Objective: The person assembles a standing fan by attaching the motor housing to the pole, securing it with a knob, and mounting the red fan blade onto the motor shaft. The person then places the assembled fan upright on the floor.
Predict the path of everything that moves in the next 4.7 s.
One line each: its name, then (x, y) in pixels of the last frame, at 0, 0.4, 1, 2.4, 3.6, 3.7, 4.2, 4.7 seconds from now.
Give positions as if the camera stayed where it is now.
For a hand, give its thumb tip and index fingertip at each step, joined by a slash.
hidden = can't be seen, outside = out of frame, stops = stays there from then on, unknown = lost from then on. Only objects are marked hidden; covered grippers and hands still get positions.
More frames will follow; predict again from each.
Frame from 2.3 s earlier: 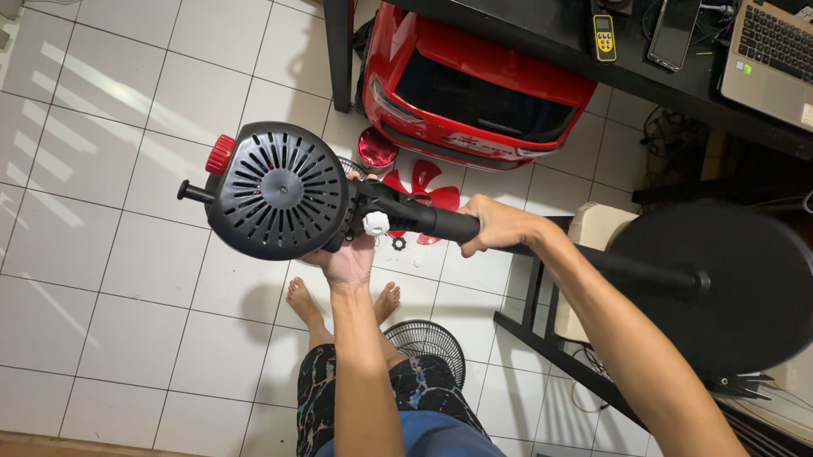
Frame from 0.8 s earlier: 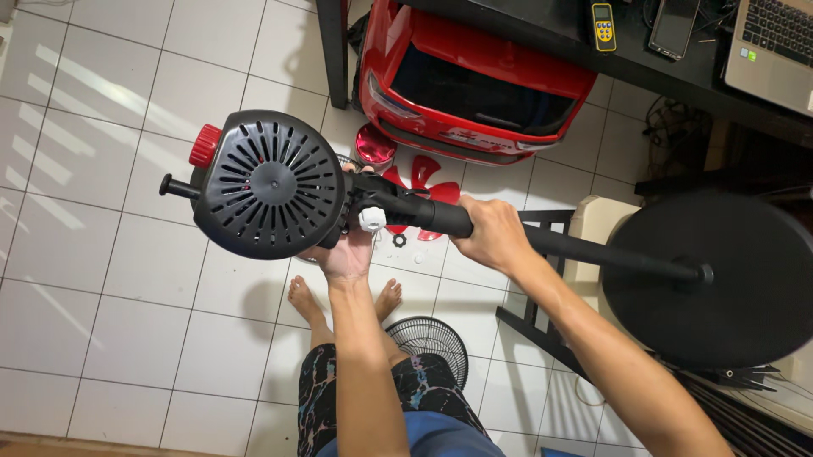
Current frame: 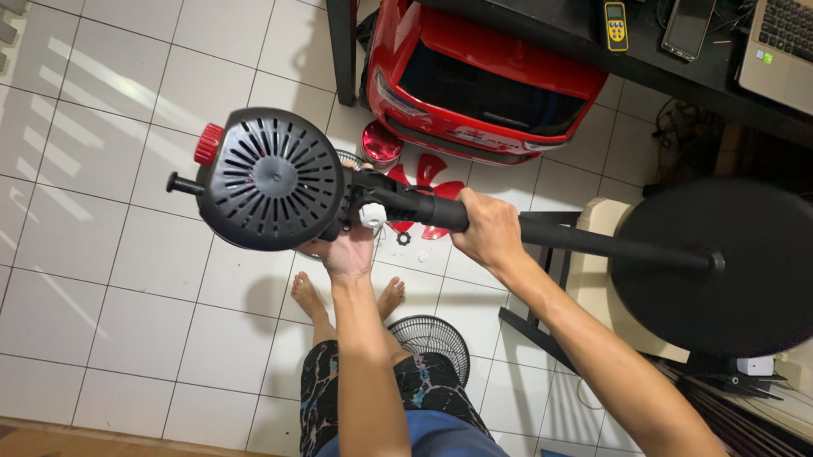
black standing fan (motor housing, pole and base): (273, 178) (270, 190) (277, 185) (268, 216) (274, 221) (277, 212) (275, 211) (278, 228)
left hand: (289, 243)/(327, 176) (296, 251)/(327, 173) (292, 245)/(326, 175) (308, 213)/(343, 177) (322, 215)/(349, 175) (322, 210)/(341, 174) (318, 207)/(348, 171) (321, 222)/(353, 180)
right hand: (452, 220)/(462, 208) (461, 240)/(461, 227) (453, 213)/(462, 196) (464, 247)/(468, 235) (468, 242)/(473, 229) (462, 244)/(463, 227) (451, 217)/(465, 204) (461, 250)/(466, 234)

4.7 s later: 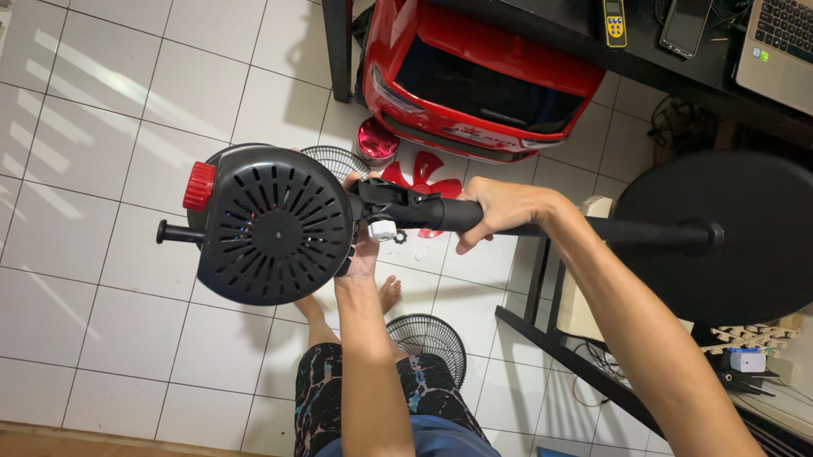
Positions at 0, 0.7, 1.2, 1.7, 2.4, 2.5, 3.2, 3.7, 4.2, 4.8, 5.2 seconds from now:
black standing fan (motor housing, pole and base): (277, 226) (272, 225) (263, 156) (254, 148) (262, 156) (254, 167) (256, 167) (257, 177) (258, 160) (258, 169) (261, 167)
left hand: (321, 220)/(353, 178) (321, 210)/(356, 174) (312, 186)/(326, 145) (307, 174)/(328, 137) (314, 173)/(327, 143) (313, 176)/(325, 146) (305, 179)/(319, 146) (309, 180)/(335, 146) (307, 172)/(322, 143) stops
right hand: (462, 250)/(468, 234) (464, 231)/(468, 218) (449, 220)/(457, 190) (457, 215)/(460, 202) (447, 210)/(456, 194) (447, 218)/(452, 199) (443, 223)/(445, 197) (456, 219)/(457, 206) (445, 222)/(450, 192) (456, 218)/(457, 203) (453, 226)/(455, 207)

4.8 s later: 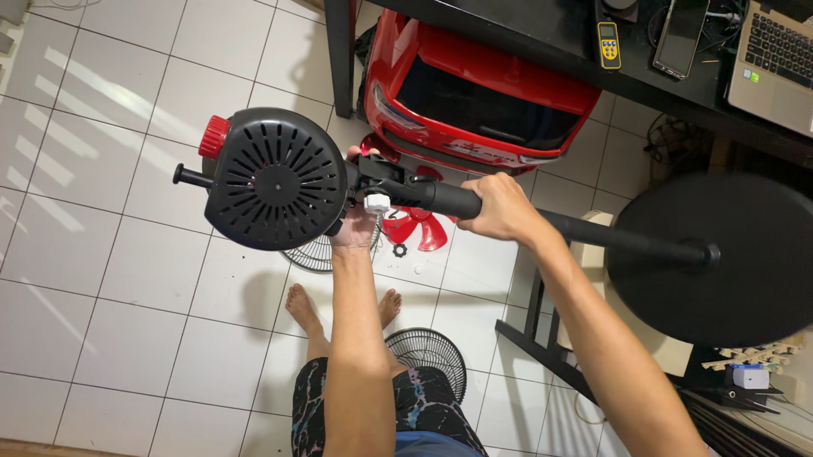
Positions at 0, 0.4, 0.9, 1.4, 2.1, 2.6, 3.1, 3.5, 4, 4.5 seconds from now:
black standing fan (motor housing, pole and base): (277, 180) (280, 178) (278, 170) (274, 180) (264, 183) (267, 167) (264, 200) (274, 203) stops
left hand: (326, 183)/(338, 156) (325, 185)/(339, 153) (322, 180)/(336, 150) (323, 182)/(337, 154) (315, 184)/(325, 157) (313, 190)/(328, 152) (312, 188)/(320, 149) (327, 197)/(336, 143) (428, 174)/(405, 155) (432, 179)/(416, 166)
right hand: (464, 223)/(464, 209) (460, 231)/(461, 213) (454, 210)/(466, 196) (472, 225)/(480, 214) (462, 206)/(468, 193) (456, 210)/(463, 195) (459, 210)/(468, 203) (466, 210)/(474, 202) (463, 211)/(470, 200) (469, 221)/(471, 203)

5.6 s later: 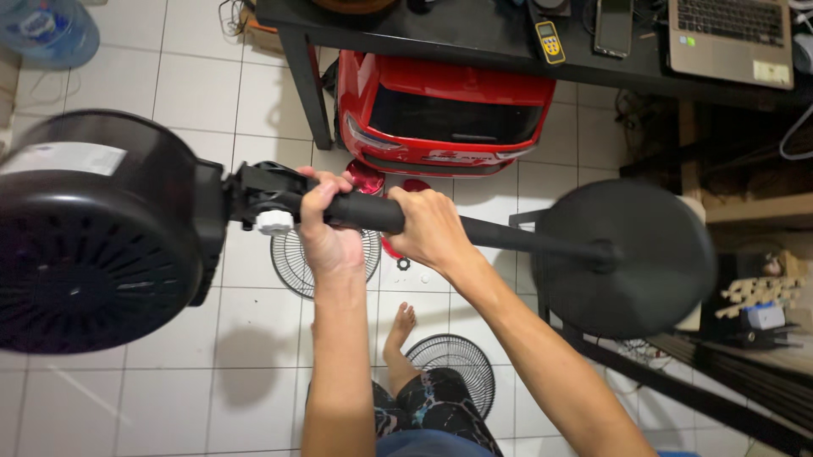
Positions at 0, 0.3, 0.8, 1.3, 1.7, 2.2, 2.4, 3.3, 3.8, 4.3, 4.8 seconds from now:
black standing fan (motor housing, pole and base): (99, 228) (95, 186) (198, 166) (404, 195) (459, 230) (471, 256) (493, 284) (653, 396) (654, 406) (539, 316) (539, 316)
left hand: (327, 188)/(309, 169) (342, 179)/(324, 154) (433, 212)/(418, 182) (530, 283)/(525, 251) (561, 293)/(560, 268) (568, 292)/(567, 269) (577, 295)/(576, 272) (668, 351)/(689, 322) (635, 345)/(646, 316) (474, 289)/(474, 276) (402, 268)/(400, 263)
right hand: (392, 228)/(392, 208) (389, 223)/(396, 205) (432, 245)/(445, 227) (507, 266)/(522, 246) (541, 271)/(538, 264) (545, 277)/(539, 272) (554, 293)/(548, 288) (626, 334)/(620, 333) (607, 331)/(603, 332) (486, 297)/(483, 291) (412, 285)/(413, 284)

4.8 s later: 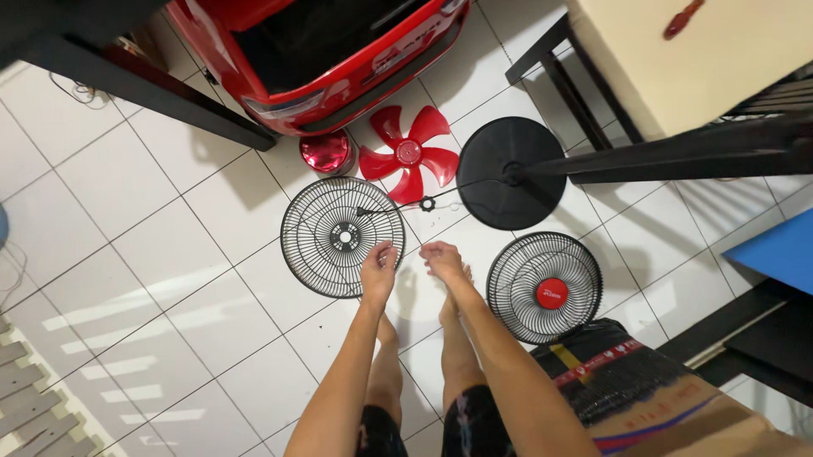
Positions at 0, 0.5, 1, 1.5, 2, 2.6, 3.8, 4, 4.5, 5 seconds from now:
black standing fan (motor housing, pole and base): (686, 155) (686, 155) (686, 155) (686, 155) (686, 155) (686, 155) (773, 108) (761, 106) (761, 106) (748, 112)
black plastic lock nut: (428, 203) (428, 203) (427, 212) (433, 215) (419, 228) (547, 156) (786, 98) (774, 99) (791, 100) (768, 103)
left hand: (393, 250)/(389, 244) (386, 249)/(383, 242) (389, 252)/(386, 249) (392, 238)/(390, 236) (417, 226)/(411, 220) (565, 171)/(537, 127) outside/(791, 71) outside/(788, 72) outside/(792, 52) outside/(774, 81)
right hand: (420, 252)/(422, 250) (428, 237)/(431, 233) (424, 225)/(426, 203) (425, 220)/(436, 210) (414, 230)/(425, 216) (572, 188)/(596, 148) outside outside outside outside

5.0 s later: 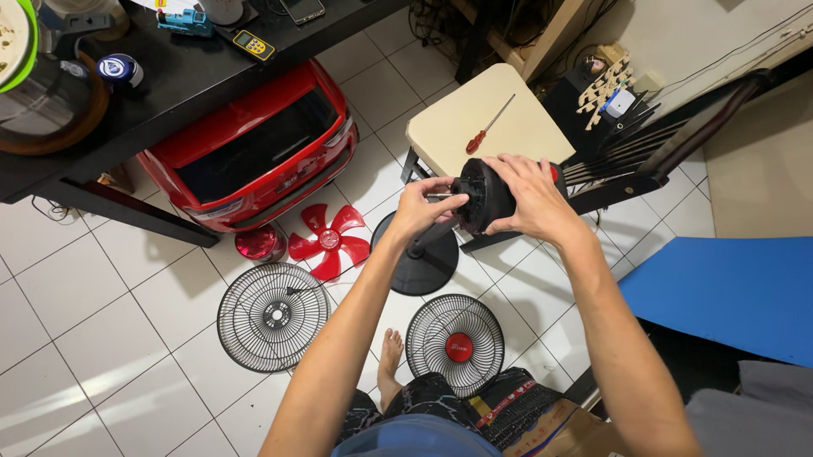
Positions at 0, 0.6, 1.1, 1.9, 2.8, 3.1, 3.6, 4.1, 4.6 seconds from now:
black standing fan (motor housing, pole and base): (500, 196) (508, 195) (511, 195) (505, 190) (514, 204) (525, 214) (515, 222) (491, 180) (499, 172)
black plastic lock nut: (460, 194) (462, 197) (467, 200) (463, 199) (471, 203) (473, 209) (465, 222) (460, 210) (464, 206)
left hand: (463, 198)/(457, 183) (473, 205)/(462, 180) (474, 220)/(470, 179) (469, 209)/(455, 179) (464, 188)/(466, 189) (470, 194)/(470, 189) (457, 208)/(474, 177) (445, 208)/(436, 170) (450, 202)/(443, 162)
right hand: (489, 237)/(486, 160) (490, 244)/(499, 163) (489, 241)/(504, 169) (485, 243)/(501, 171) (474, 240)/(470, 241) (491, 237)/(488, 243) (485, 232)/(505, 224) (484, 206)/(489, 192) (489, 200)/(494, 186)

